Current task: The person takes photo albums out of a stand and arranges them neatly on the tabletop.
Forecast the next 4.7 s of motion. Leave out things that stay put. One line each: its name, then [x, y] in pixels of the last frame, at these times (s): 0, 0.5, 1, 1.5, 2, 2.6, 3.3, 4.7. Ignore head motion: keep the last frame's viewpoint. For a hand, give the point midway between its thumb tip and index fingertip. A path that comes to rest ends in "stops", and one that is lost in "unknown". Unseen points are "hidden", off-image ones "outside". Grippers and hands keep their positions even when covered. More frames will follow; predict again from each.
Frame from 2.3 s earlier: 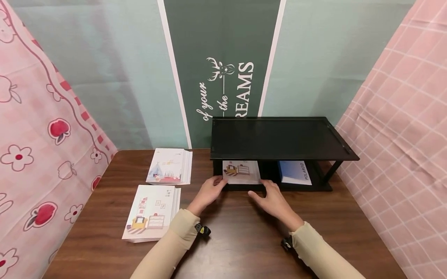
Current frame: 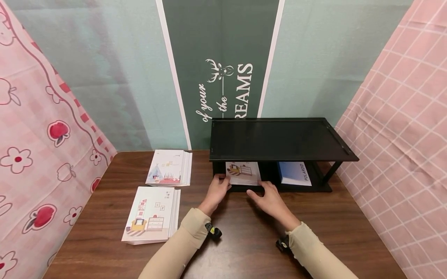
white illustrated photo album: [243, 172] [243, 172] [242, 172] [243, 173] [243, 173] [242, 174] [243, 176] [242, 182]
left hand: [232, 177] [233, 177] [232, 176] [233, 178] [231, 179] [232, 180] [234, 185] [231, 195]
right hand: [259, 188] [260, 187] [260, 188] [265, 184] [265, 184] [265, 185] [266, 189] [265, 200]

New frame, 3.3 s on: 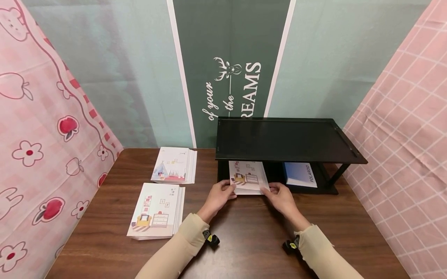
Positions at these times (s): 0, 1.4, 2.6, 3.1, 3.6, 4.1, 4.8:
white illustrated photo album: [248, 176] [247, 182] [245, 192] [243, 197] [236, 202] [227, 206] [216, 211]
left hand: [239, 185] [236, 194] [233, 210] [230, 216] [222, 222] [213, 228] [201, 234]
right hand: [271, 189] [270, 200] [269, 215] [267, 220] [261, 226] [253, 230] [242, 237]

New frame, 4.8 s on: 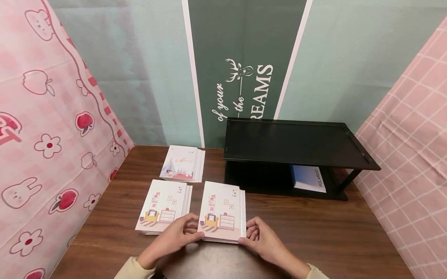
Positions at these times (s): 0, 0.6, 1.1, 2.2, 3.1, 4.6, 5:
left hand: [207, 233] [201, 234] [199, 233] [200, 233] [199, 230] [226, 203] [242, 204]
right hand: [247, 238] [241, 239] [239, 239] [239, 240] [240, 238] [263, 218] [273, 213]

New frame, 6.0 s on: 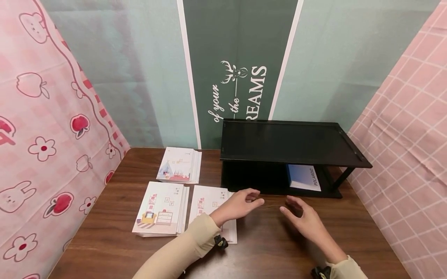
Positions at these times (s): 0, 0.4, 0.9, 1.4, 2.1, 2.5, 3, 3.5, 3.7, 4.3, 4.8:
left hand: [267, 200] [275, 195] [285, 193] [292, 186] [298, 184] [301, 185] [301, 184] [298, 182] [295, 181] stops
right hand: [290, 204] [297, 199] [309, 196] [321, 192] [324, 189] [324, 188] [323, 188] [323, 187] [322, 188] [323, 191] [322, 193]

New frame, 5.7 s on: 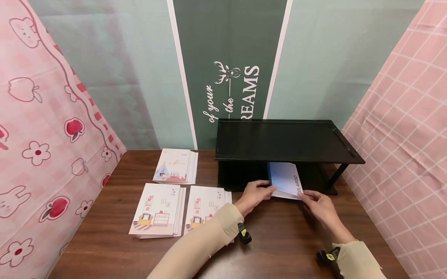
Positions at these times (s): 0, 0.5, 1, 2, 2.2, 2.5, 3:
blue Polaroid photo album: [285, 181] [278, 183] [270, 187] [261, 202] [259, 204] [258, 207] [258, 211]
left hand: [279, 187] [271, 194] [263, 200] [253, 219] [251, 221] [251, 225] [250, 228]
right hand: [307, 195] [300, 200] [293, 204] [284, 222] [283, 224] [283, 226] [282, 229]

